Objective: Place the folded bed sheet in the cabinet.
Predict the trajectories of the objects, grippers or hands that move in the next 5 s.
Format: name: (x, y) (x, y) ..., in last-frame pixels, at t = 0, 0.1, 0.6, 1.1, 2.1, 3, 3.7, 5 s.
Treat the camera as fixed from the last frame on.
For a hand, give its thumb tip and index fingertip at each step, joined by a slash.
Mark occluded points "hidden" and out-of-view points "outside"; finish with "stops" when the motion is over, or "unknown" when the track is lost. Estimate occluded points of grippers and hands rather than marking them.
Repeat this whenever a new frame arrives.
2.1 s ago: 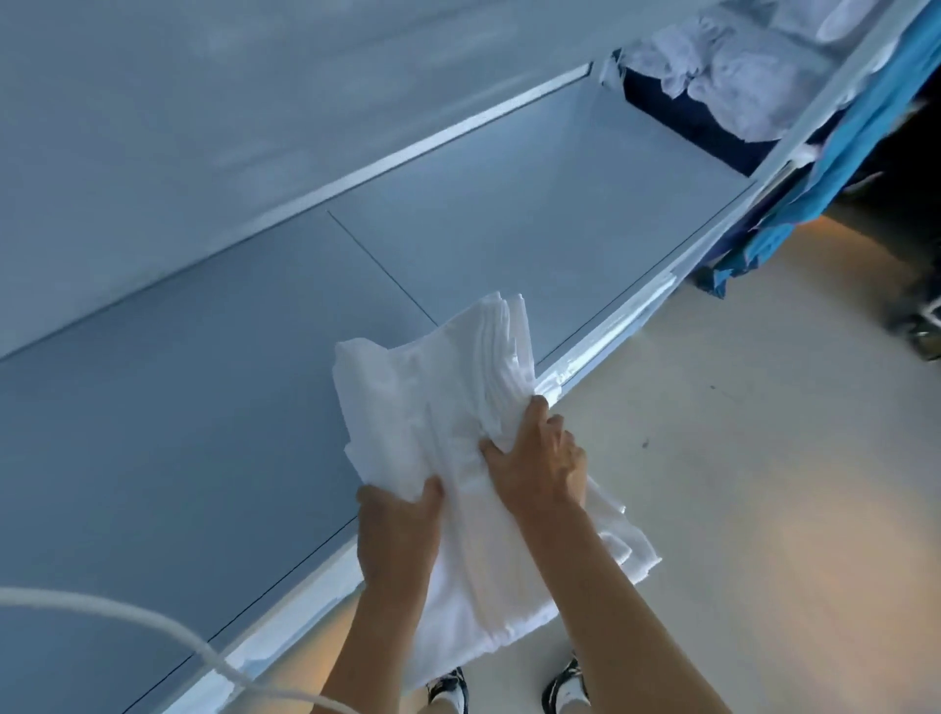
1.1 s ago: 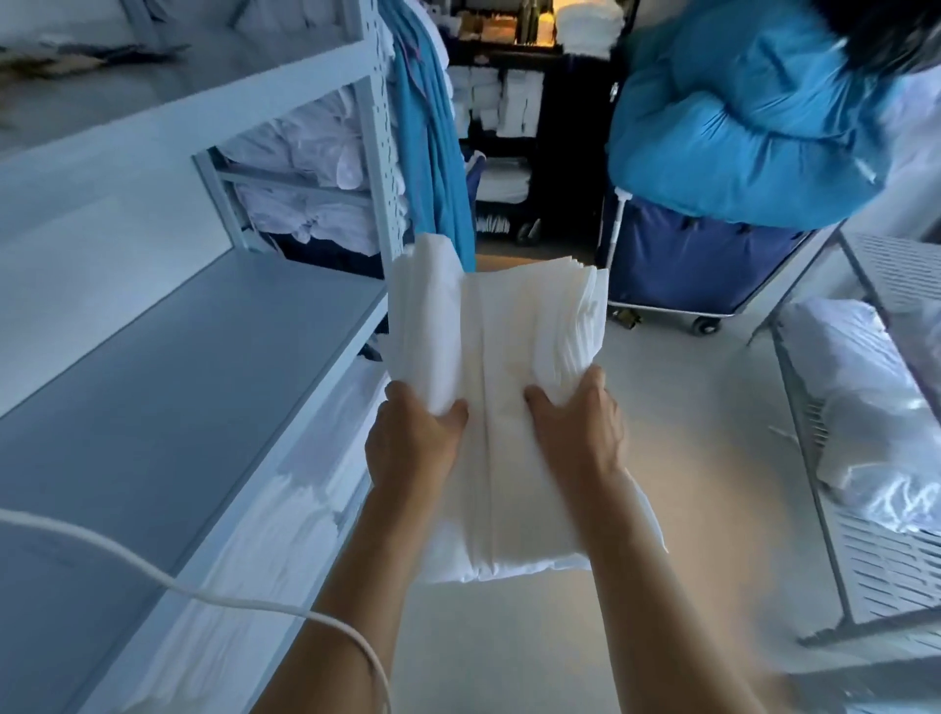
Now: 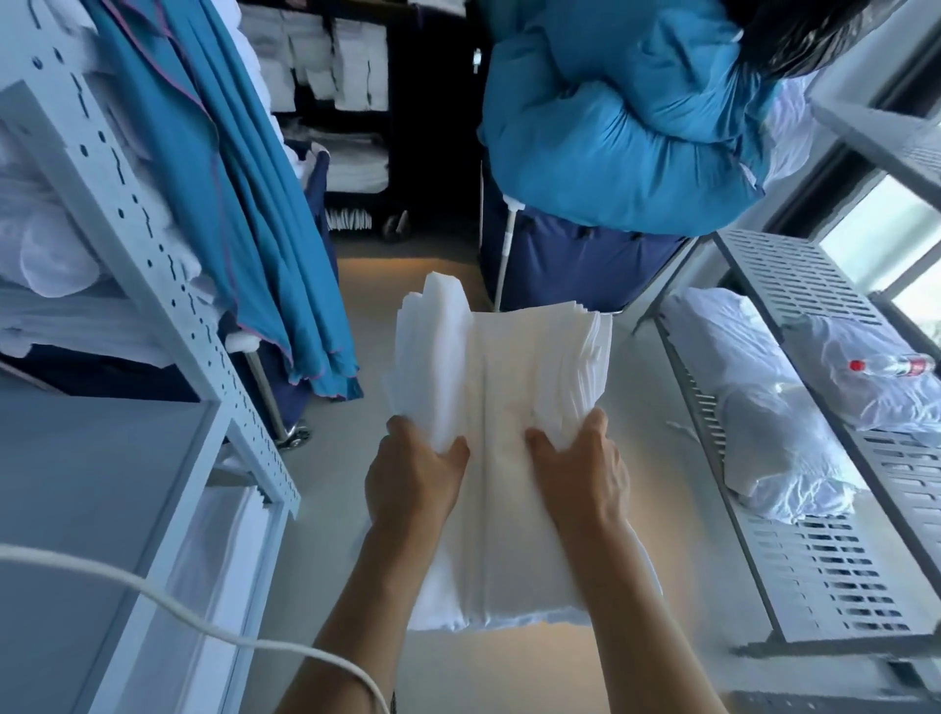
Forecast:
folded white bed sheet: (500, 464) (491, 434) (498, 297) (511, 245) (451, 134) (405, 80) (401, 85) (337, 142)
left hand: (461, 435)/(411, 435) (452, 404)/(404, 404) (469, 275)/(428, 275) (488, 231)/(461, 236) (433, 123)/(411, 130) (387, 70)/(370, 77) (386, 77)/(369, 82) (326, 139)/(312, 147)
right hand: (536, 429)/(580, 428) (525, 400)/(568, 400) (530, 273)/(564, 274) (529, 226)/(550, 226) (468, 120)/(485, 122) (417, 68)/(434, 68) (411, 74)/(424, 76) (347, 137)/(355, 133)

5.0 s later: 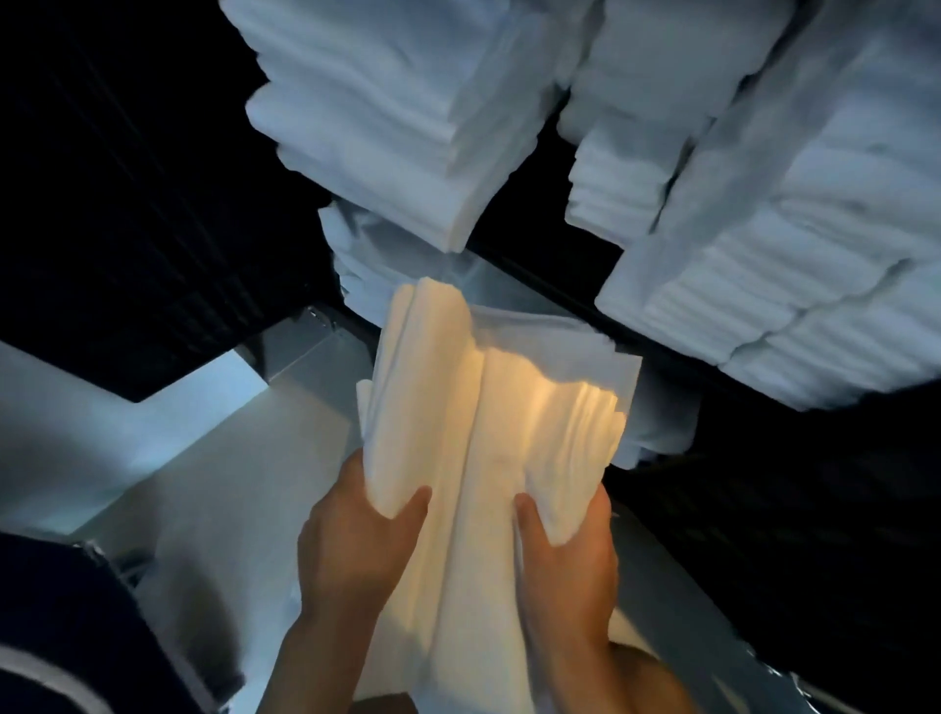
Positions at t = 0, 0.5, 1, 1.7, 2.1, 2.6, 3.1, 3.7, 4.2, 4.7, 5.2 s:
folded white bed sheet: (478, 493) (503, 417) (523, 420) (564, 394) (559, 389) (558, 381) (564, 390) (571, 359) (570, 362) (569, 349) (562, 342)
left hand: (433, 478)/(380, 454) (465, 407)/(438, 383) (490, 394)/(464, 383) (544, 344)/(501, 317) (524, 362)/(490, 334) (502, 395)/(478, 378) (518, 398)/(492, 384) (544, 339)/(512, 303) (515, 357)/(490, 316) (514, 305)/(503, 284) (510, 386)/(539, 332)
right hand: (528, 494)/(586, 465) (542, 416)/(578, 411) (563, 418)/(593, 413) (607, 395)/(654, 391) (594, 415)/(634, 432) (590, 415)/(635, 433) (576, 413)/(626, 419) (600, 373)/(664, 363) (554, 406)/(538, 349) (566, 370)/(558, 317) (571, 397)/(579, 335)

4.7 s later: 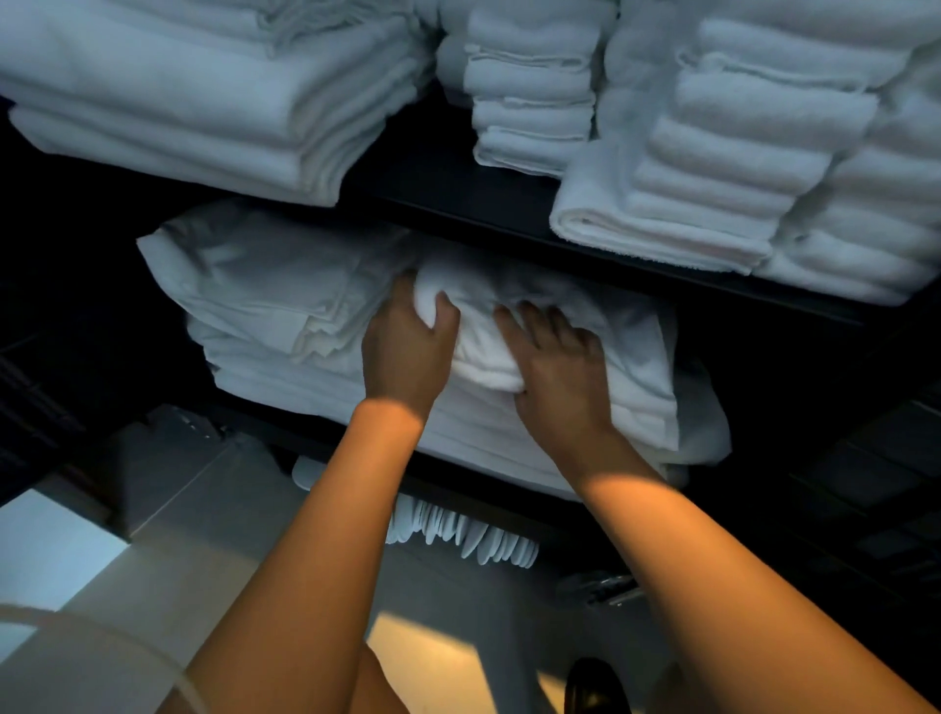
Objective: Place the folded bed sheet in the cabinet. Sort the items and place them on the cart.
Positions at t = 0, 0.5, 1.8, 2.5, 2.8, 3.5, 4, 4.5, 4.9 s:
left hand: (440, 294)/(419, 277) (466, 425)/(485, 334) (402, 408)/(382, 312) (151, 513)/(55, 440) outside unknown
right hand: (536, 377)/(505, 305) (553, 418)/(539, 326) (394, 410)/(411, 317) (193, 513)/(212, 398) outside unknown

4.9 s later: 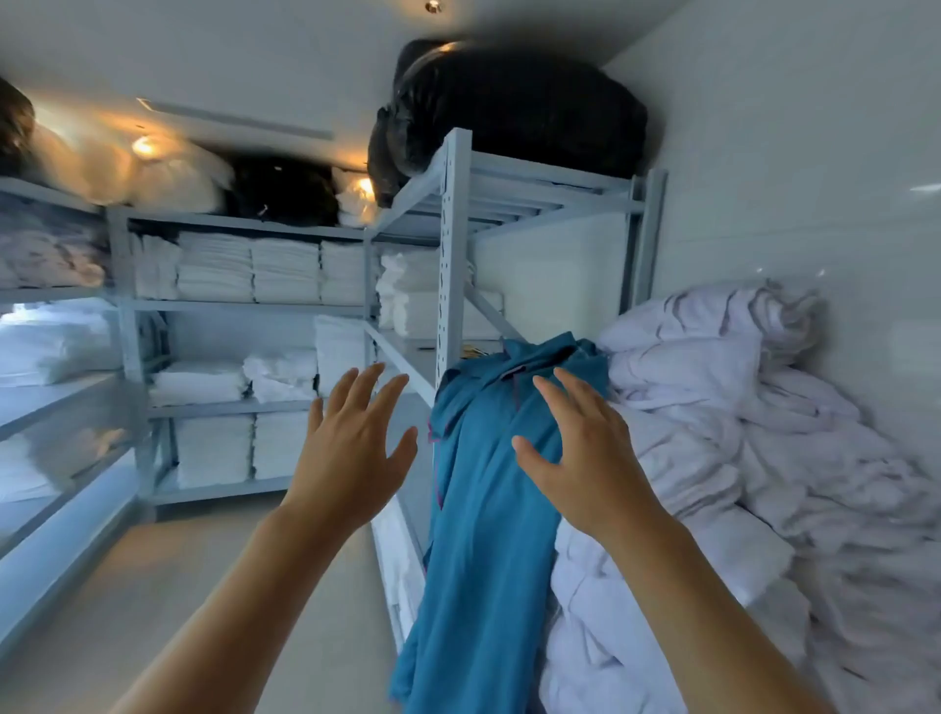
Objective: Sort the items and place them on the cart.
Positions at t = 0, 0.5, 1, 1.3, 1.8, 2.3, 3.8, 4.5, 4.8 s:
left hand: (413, 429)/(399, 375) (247, 374)/(238, 332) (212, 360)/(201, 328) (241, 334)/(231, 308) (242, 329)/(232, 311) (242, 320)/(238, 305) (421, 309)/(427, 299) (448, 336)/(460, 331) (427, 344)/(449, 340)
right hand: (518, 433)/(540, 375) (333, 367)/(354, 322) (299, 353)/(312, 319) (304, 326)/(314, 298) (292, 323)/(298, 301) (283, 313)/(292, 296) (431, 312)/(441, 299) (458, 346)/(462, 337) (451, 351)/(455, 345)

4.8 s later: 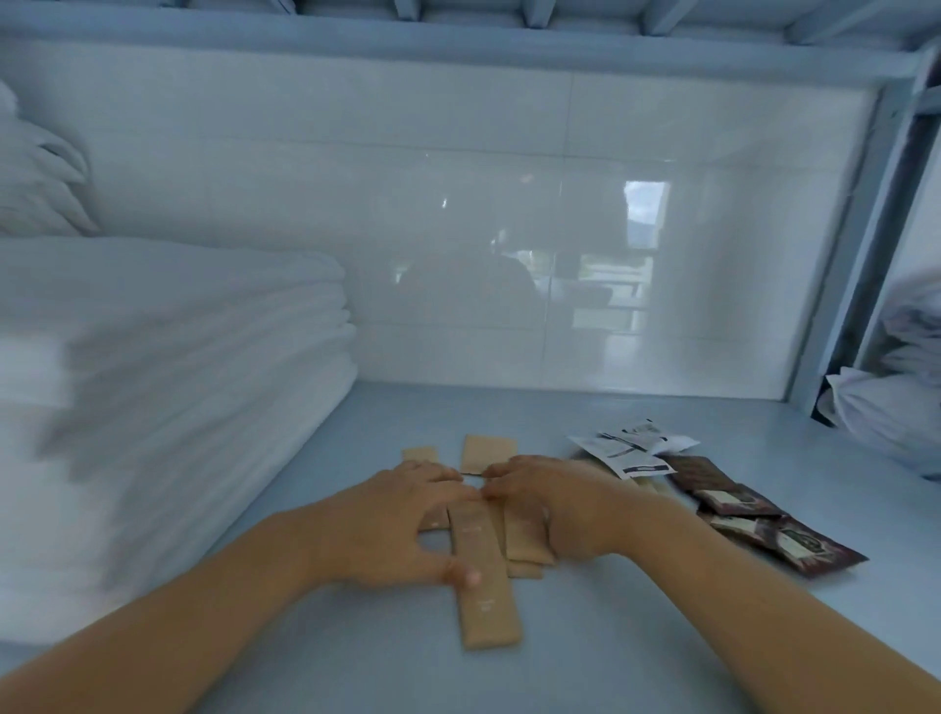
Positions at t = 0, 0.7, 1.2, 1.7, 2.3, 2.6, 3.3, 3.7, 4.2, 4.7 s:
bunch of tan paper packets: (493, 537) (471, 565) (448, 527) (457, 522) (466, 521) (468, 519) (461, 513) (460, 504) (506, 454) (501, 461)
left hand: (477, 572)/(483, 482) (409, 534)/(424, 513) (442, 517)/(442, 472) (464, 521)/(449, 502) (439, 543)/(470, 490) (463, 551)/(464, 518) (451, 540)/(452, 527) (452, 512)/(436, 510) (479, 466)/(503, 453) (514, 492)/(488, 473)
right hand: (546, 520)/(482, 485) (532, 581)/(446, 526) (494, 550)/(450, 491) (519, 534)/(477, 467) (482, 566)/(469, 482) (469, 554)/(465, 498) (520, 523)/(480, 503) (500, 527)/(478, 443) (576, 512)/(570, 457) (642, 495)/(591, 458)

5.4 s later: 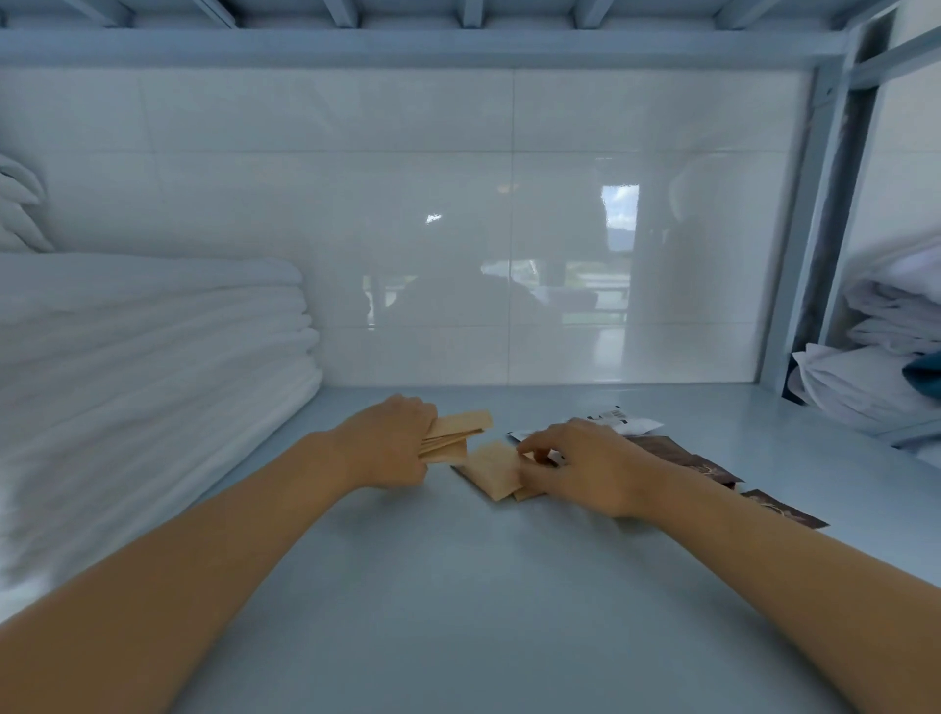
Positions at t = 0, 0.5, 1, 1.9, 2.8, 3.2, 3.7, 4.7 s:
bunch of tan paper packets: (447, 436) (466, 457) (513, 479) (487, 457) (463, 440) (462, 438) (471, 454) (497, 453)
left hand: (422, 463)/(422, 439) (470, 504)/(470, 459) (529, 517)/(534, 471) (500, 482)/(475, 469) (461, 489)/(443, 451) (458, 482)/(445, 447) (479, 481)/(457, 449) (488, 497)/(484, 451)
right hand: (514, 468)/(524, 467) (537, 505)/(520, 439) (589, 517)/(566, 459) (559, 509)/(547, 481) (572, 472)/(519, 478) (579, 470)/(521, 461) (516, 485)/(501, 465) (604, 462)/(649, 459)

